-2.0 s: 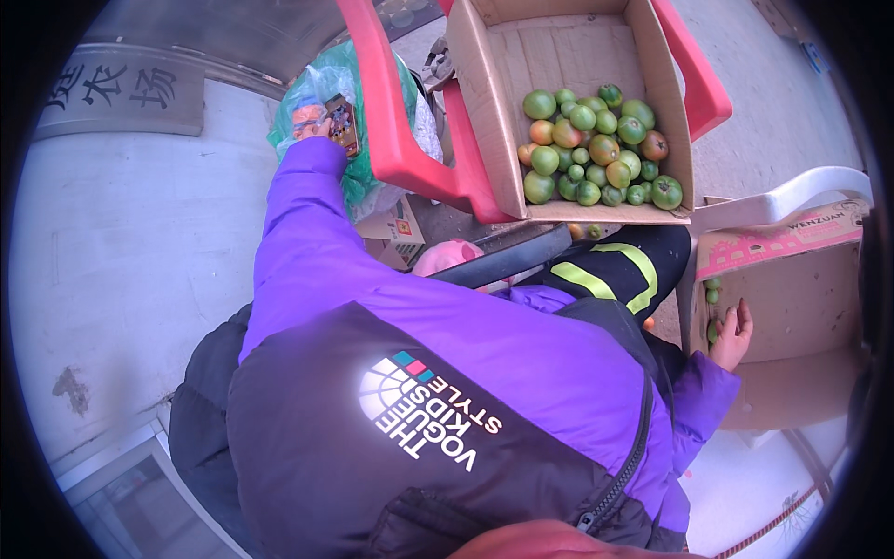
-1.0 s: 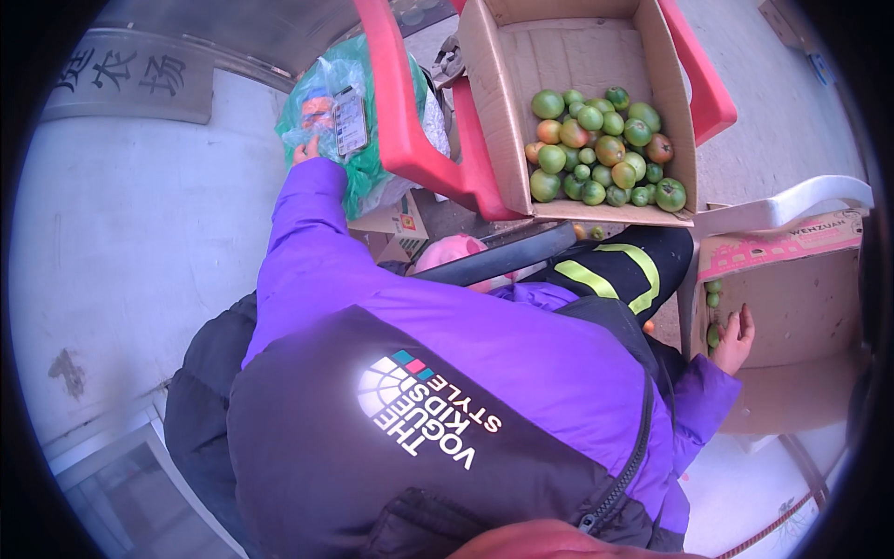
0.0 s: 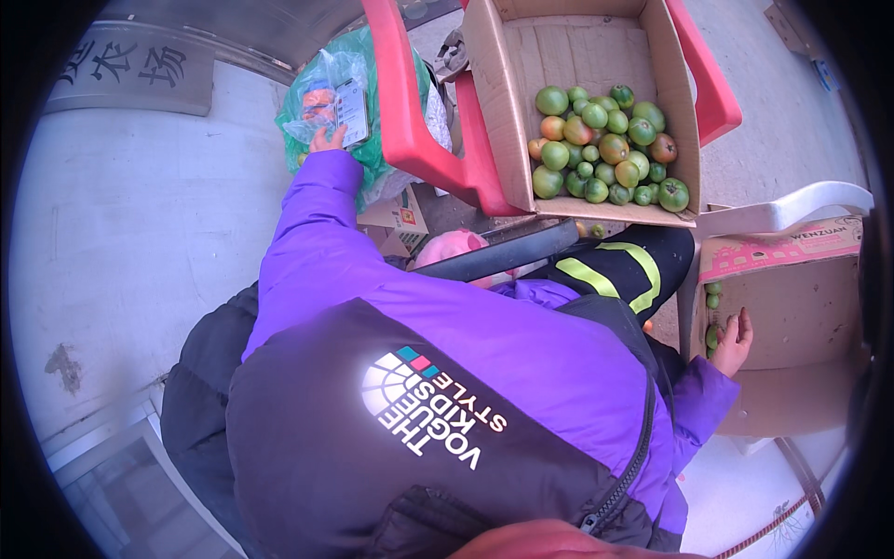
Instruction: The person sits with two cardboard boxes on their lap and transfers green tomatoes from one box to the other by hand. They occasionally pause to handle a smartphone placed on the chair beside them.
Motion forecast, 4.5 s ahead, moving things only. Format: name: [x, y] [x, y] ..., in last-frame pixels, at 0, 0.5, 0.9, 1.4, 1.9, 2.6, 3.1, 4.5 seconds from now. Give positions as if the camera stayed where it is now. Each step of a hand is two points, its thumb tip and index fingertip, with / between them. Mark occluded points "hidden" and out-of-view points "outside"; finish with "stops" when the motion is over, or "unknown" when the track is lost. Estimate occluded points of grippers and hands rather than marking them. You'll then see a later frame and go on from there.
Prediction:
smartphone: [352, 112] [352, 112] [352, 112] [352, 111] [353, 110] [343, 130] [344, 133] [352, 137]
left hand: [336, 151]/[344, 128] [331, 154]/[329, 129] [334, 148]/[336, 125] [363, 131]/[341, 124] [375, 142]/[338, 125] [366, 158]/[314, 142] [366, 157]/[323, 150] [599, 131]/[599, 106]

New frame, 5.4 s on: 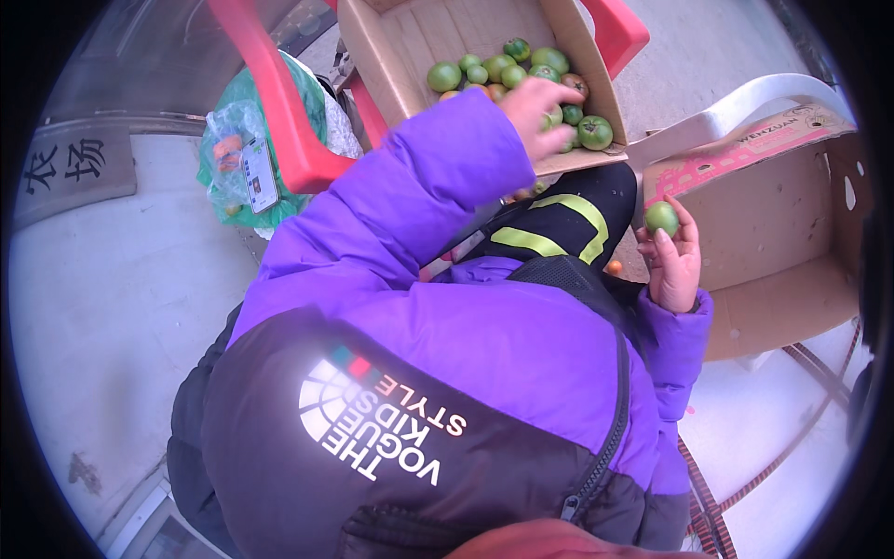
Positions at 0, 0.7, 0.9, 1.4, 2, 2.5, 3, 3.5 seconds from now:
left hand: [566, 134]/[578, 97] [484, 105]/[476, 88] [485, 103]/[476, 90] [490, 98]/[475, 88] [478, 110]/[478, 86] [478, 111]/[478, 87] [485, 101]/[476, 89] [487, 114]/[482, 82]
right hand: [657, 233]/[665, 203] [665, 236]/[677, 226] stops

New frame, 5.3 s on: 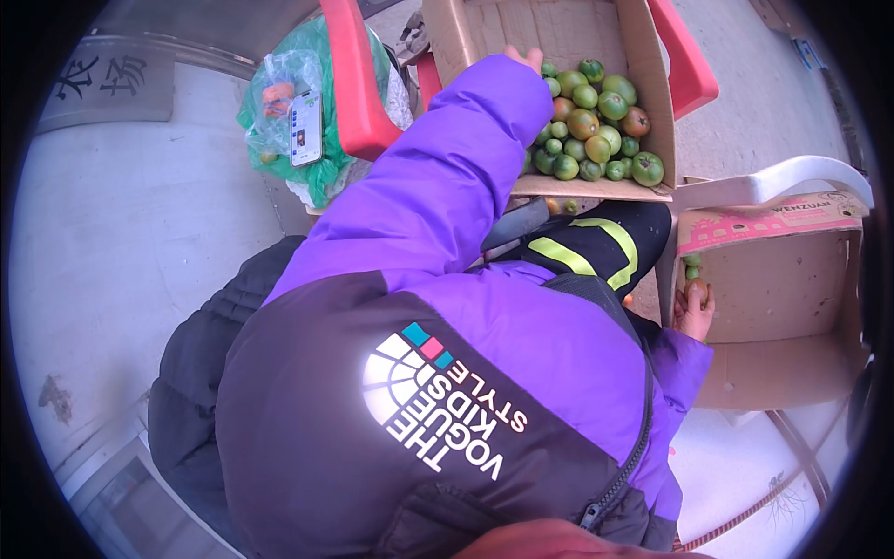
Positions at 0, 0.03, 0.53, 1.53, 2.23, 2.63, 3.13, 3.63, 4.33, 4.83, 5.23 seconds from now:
large green tomato: hidden hidden [560, 73] [572, 87] [663, 271] [698, 290] [695, 289] [710, 273] stops
yellow-orange tomato: hidden hidden hidden hidden [526, 107] [553, 122] [589, 146] [625, 174] [701, 281] [715, 295] [706, 297]
left hand: [533, 92]/[532, 65] [532, 90]/[532, 63] [560, 82]/[552, 51] [571, 96]/[573, 64] [633, 261]/[669, 234] [518, 113]/[524, 94] [531, 103]/[536, 81] [611, 180]/[627, 158] [570, 83]/[568, 55] [296, 140]/[285, 145] [312, 143]/[300, 148]
right hand: [694, 286]/[706, 285] [694, 286]/[706, 286] [703, 286]/[713, 284] [701, 283]/[709, 276] [662, 282]/[673, 249] [698, 287]/[701, 285] [693, 287]/[697, 284] [700, 283]/[712, 278] [696, 285]/[709, 274] [713, 292]/[723, 296] [702, 294]/[715, 295]

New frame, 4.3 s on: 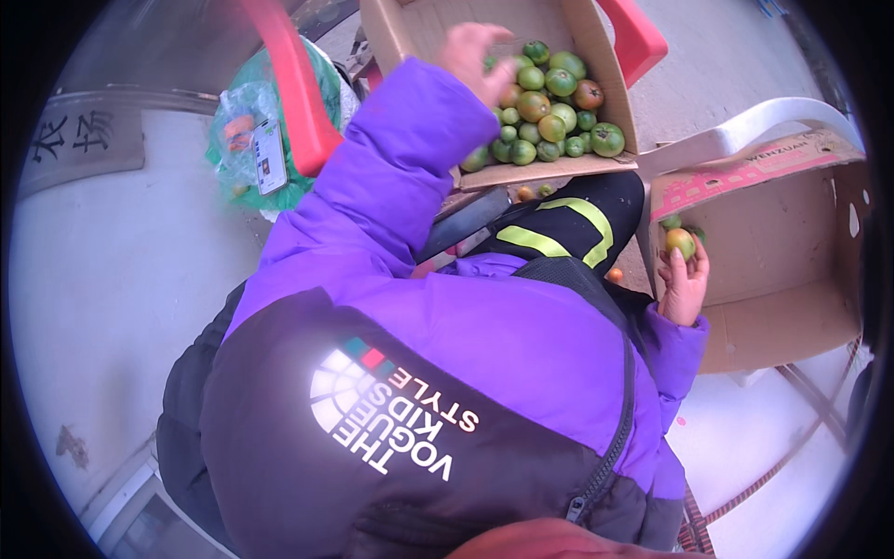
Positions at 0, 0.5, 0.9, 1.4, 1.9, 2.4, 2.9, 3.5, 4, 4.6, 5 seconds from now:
smartphone: [270, 157] [270, 157] [267, 151] [236, 136] [209, 116] [463, 6] [467, 13] [488, 43] stops
yellow-orange tomato: [679, 245] [701, 257] [693, 260] [685, 258] [675, 258] [676, 259] [677, 258] [675, 240] stops
green tomato: [531, 78] [531, 78] [531, 78] [531, 78] [531, 78] [531, 78] [531, 78] [530, 79] [561, 88] [654, 238] [684, 255]
left hand: [508, 68]/[502, 40] [263, 168]/[254, 175] [280, 170]/[269, 176] [255, 143]/[254, 144] [200, 127]/[236, 103] [478, 48]/[418, 8] [486, 51]/[425, 18] [536, 81]/[526, 55] [564, 105]/[558, 69] [632, 248]/[664, 209] [542, 140]/[552, 112]
right hand: [677, 250]/[690, 237] [700, 255]/[711, 257] [690, 258]/[704, 257] [683, 257]/[695, 256] [673, 256]/[684, 255] [671, 258]/[683, 258] [670, 264]/[680, 263] [676, 264]/[691, 261] [695, 253]/[706, 245] [655, 241]/[652, 209] [689, 266]/[707, 260]

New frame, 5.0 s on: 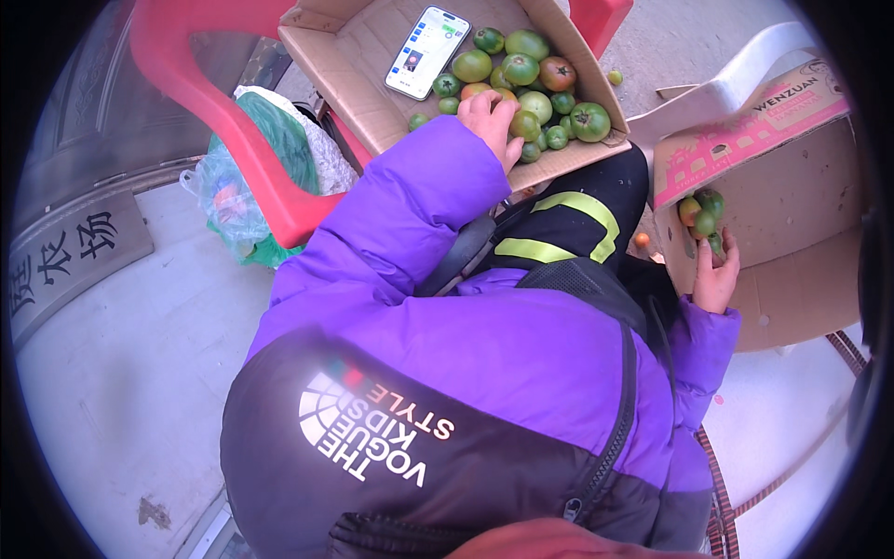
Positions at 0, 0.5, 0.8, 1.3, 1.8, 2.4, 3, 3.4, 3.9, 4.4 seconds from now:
orange-green tomato: [503, 103] [503, 103] [503, 103] [503, 103] [503, 103] [500, 107] [530, 112] [581, 154] [655, 221] [711, 236]
left hand: [519, 139]/[520, 106] [492, 119]/[497, 95] [417, 81]/[422, 66] [416, 61]/[418, 53] [494, 114]/[493, 85] [495, 125]/[494, 83] [525, 136]/[518, 89] [569, 181]/[573, 123] [582, 202]/[602, 152] [518, 144]/[514, 108]

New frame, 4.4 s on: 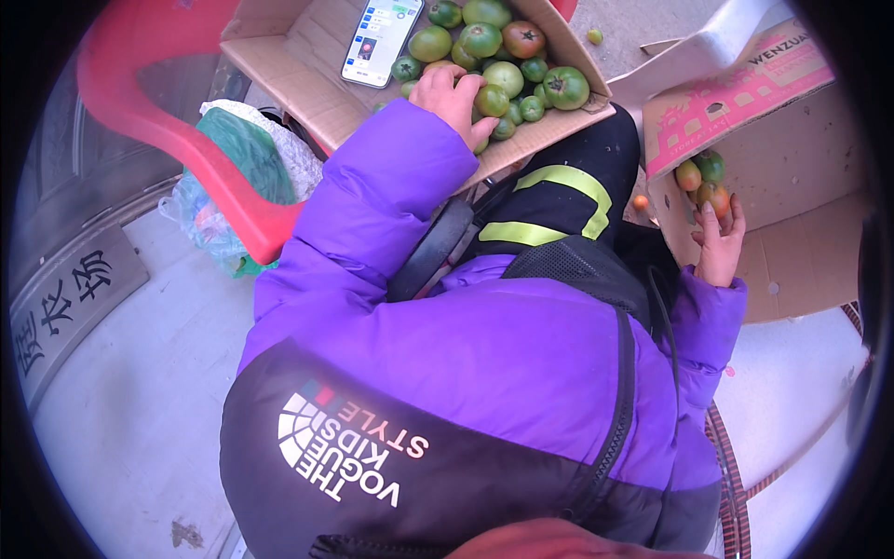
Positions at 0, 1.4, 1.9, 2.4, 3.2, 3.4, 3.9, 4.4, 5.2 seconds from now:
green tomato with darker top: [481, 39] [481, 39] [481, 39] [481, 39] [481, 39] [481, 39] [481, 39] [479, 41] [693, 207]
left hand: [490, 120]/[480, 82] [399, 37]/[372, 4] [413, 27]/outside [371, 31]/[336, 5] [368, 22]/[338, 28] [377, 36]/[349, 25] [368, 28]/[343, 12] [475, 56]/[459, 18] [466, 39]/[449, 6]
right hand: [711, 204]/[729, 197] [717, 208]/[727, 193] [714, 210]/[723, 196] [715, 214]/[724, 199] [710, 215]/[718, 201] [711, 213]/[718, 200] [714, 214]/[721, 200] [714, 214]/[721, 199] [677, 210]/[690, 167]

